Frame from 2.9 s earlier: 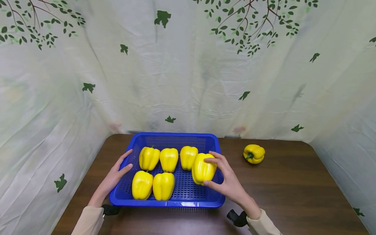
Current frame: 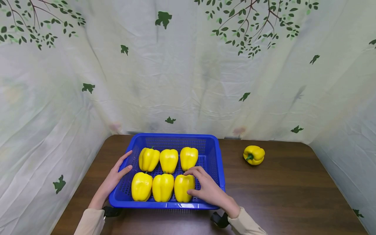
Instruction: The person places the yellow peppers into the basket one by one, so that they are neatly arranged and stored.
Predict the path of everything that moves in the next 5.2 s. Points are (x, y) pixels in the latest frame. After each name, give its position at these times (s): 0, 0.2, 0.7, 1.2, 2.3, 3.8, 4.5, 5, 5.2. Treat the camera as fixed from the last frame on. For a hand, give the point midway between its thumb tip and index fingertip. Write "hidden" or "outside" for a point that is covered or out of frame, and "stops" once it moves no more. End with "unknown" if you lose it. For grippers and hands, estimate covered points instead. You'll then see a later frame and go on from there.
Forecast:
yellow bell pepper: (254, 155) (254, 155) (254, 155) (254, 155) (253, 155) (256, 161) stops
right hand: (181, 182) (185, 179) (203, 168) (225, 159) (250, 151) (252, 161) stops

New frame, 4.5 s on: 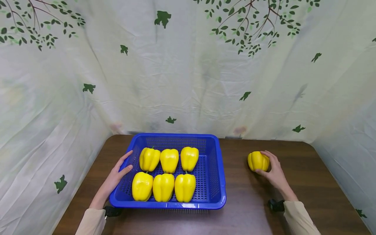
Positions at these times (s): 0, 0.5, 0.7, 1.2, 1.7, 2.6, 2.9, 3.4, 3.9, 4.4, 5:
yellow bell pepper: (258, 161) (258, 161) (257, 161) (249, 157) (234, 155) (208, 162) (205, 164) (202, 168) (202, 169) (202, 171) hidden
right hand: (253, 160) (252, 160) (251, 159) (244, 156) (230, 153) (203, 160) (198, 164) (194, 168) stops

